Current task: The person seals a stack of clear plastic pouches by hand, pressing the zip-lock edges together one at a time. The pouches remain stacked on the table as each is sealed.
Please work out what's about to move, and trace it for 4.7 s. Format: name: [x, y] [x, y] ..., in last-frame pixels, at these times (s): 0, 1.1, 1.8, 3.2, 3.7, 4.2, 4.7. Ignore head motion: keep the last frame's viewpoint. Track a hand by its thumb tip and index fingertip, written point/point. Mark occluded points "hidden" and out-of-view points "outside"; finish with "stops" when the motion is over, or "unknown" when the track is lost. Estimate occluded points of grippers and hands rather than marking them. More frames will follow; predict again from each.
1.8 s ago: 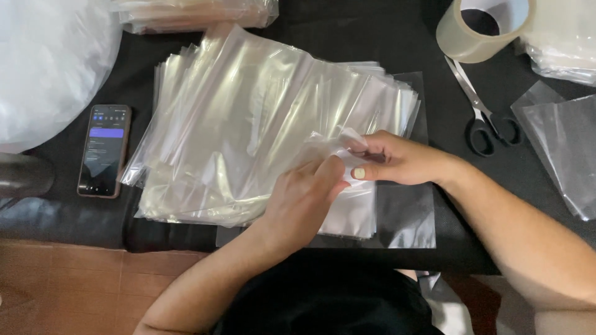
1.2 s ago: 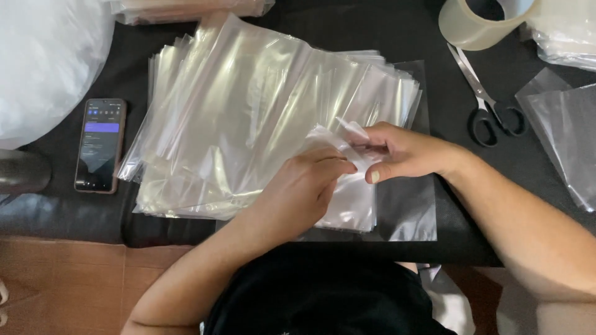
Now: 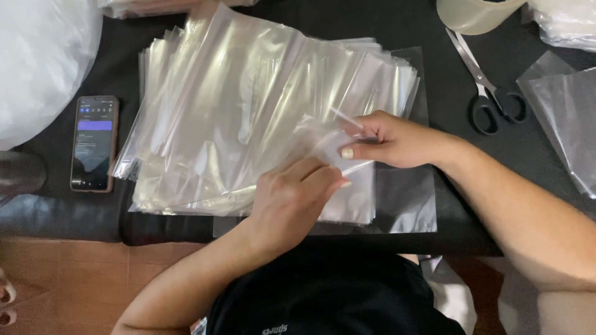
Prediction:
left hand: [345, 180]/[329, 183] [336, 171]/[337, 174] [357, 226]/[361, 213] [332, 189]/[336, 164] [335, 168]/[331, 148] [366, 211]/[374, 199] [352, 228]/[362, 214]
right hand: [344, 153]/[357, 157] [344, 159]/[333, 157] [342, 163]/[347, 161] [340, 159]/[340, 160] [343, 169]/[329, 159] [350, 165]/[346, 161] [346, 165]/[332, 152]

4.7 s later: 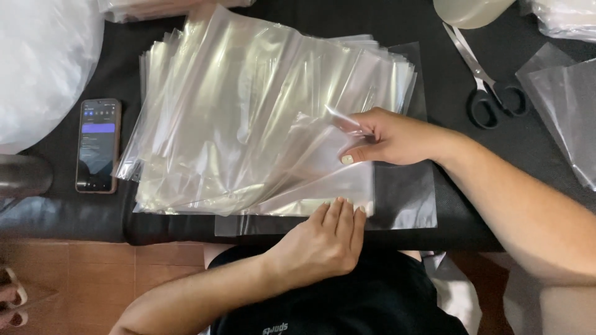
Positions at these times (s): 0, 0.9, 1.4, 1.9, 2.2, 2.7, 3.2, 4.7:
left hand: [352, 223]/[361, 210] [326, 150]/[327, 147] [362, 215]/[360, 207] [319, 159]/[331, 161] [332, 145]/[331, 144] [354, 231]/[360, 215] [339, 184]/[341, 170] [346, 181]/[339, 165]
right hand: [345, 161]/[330, 149] [342, 163]/[334, 157] [346, 161]/[327, 143] [348, 153]/[337, 151] [344, 160]/[328, 150] [344, 151]/[331, 152] [348, 151]/[342, 151] [344, 151]/[351, 156]

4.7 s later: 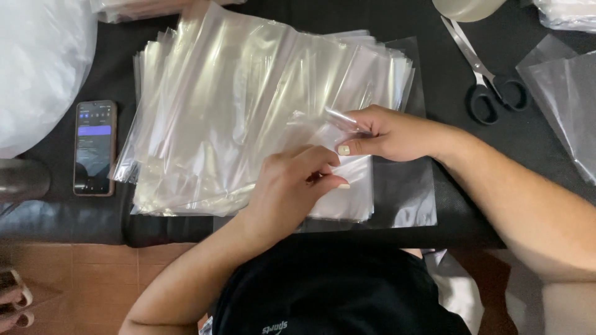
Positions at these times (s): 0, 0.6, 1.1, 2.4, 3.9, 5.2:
left hand: [342, 180]/[336, 164] [337, 140]/[325, 146] [344, 218]/[351, 206] [350, 183]/[337, 178] [351, 229]/[353, 213] [361, 216]/[366, 206]
right hand: [341, 149]/[348, 154] [361, 148]/[343, 152] [343, 154]/[358, 148] [349, 149]/[336, 153] [346, 150]/[346, 154] [346, 158]/[338, 156]

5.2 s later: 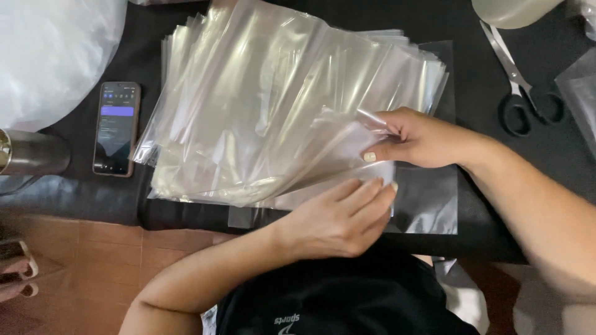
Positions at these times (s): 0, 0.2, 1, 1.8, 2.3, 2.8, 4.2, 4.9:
left hand: [383, 218]/[387, 208] [365, 225]/[371, 209] [355, 179]/[364, 177] [369, 232]/[376, 213] [369, 201]/[367, 195] [366, 186]/[355, 175] [385, 213]/[390, 204] [350, 210]/[356, 220]
right hand: [369, 158]/[360, 156] [363, 156]/[351, 155] [358, 156]/[347, 154] [364, 155]/[350, 136] [365, 155]/[359, 153] [362, 160]/[353, 155] [368, 151]/[360, 153] [366, 151]/[354, 145]

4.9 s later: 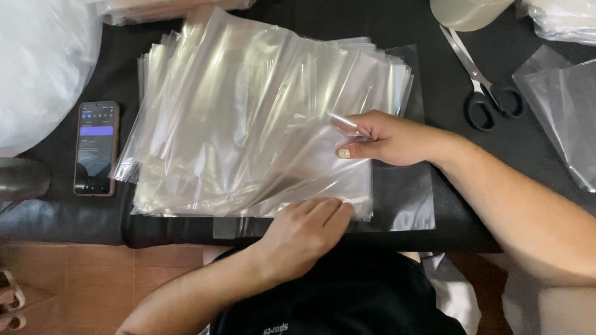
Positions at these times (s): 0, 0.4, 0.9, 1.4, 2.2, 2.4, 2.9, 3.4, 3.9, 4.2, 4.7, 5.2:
left hand: [330, 212]/[336, 222] [328, 166]/[325, 164] [347, 232]/[353, 217] [339, 203]/[344, 204] [349, 239]/[354, 221] [343, 212]/[347, 208] [338, 195]/[333, 195] [322, 182]/[335, 177] [339, 176]/[338, 175] [347, 231]/[350, 213] [326, 203]/[332, 197] [319, 154]/[316, 159]
right hand: [344, 154]/[333, 148] [348, 161]/[330, 152] [337, 159]/[336, 160] [342, 156]/[333, 153] [333, 160]/[331, 160] [337, 164]/[318, 146] [330, 161]/[323, 156] [336, 161]/[329, 157] [335, 160]/[351, 161] [332, 157]/[342, 163] [327, 157]/[336, 160] [336, 165]/[325, 153]

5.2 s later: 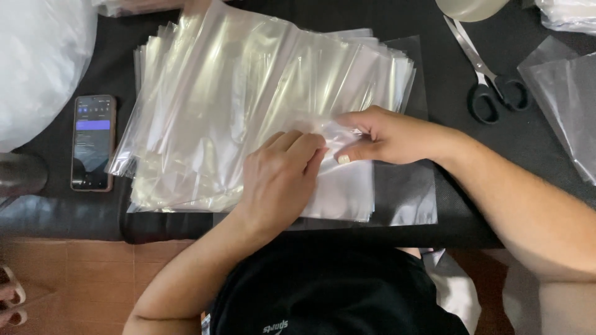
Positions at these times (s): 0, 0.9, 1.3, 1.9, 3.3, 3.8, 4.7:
left hand: [319, 147]/[316, 153] [336, 193]/[324, 185] [329, 158]/[310, 162] [349, 222]/[352, 208] [357, 225]/[360, 213] [354, 201]/[340, 195] [348, 222]/[351, 207]
right hand: [337, 159]/[326, 148] [336, 158]/[326, 150] [352, 174]/[332, 151] [341, 158]/[318, 131] [338, 155]/[324, 148] [330, 155]/[346, 153] [336, 154]/[347, 156]

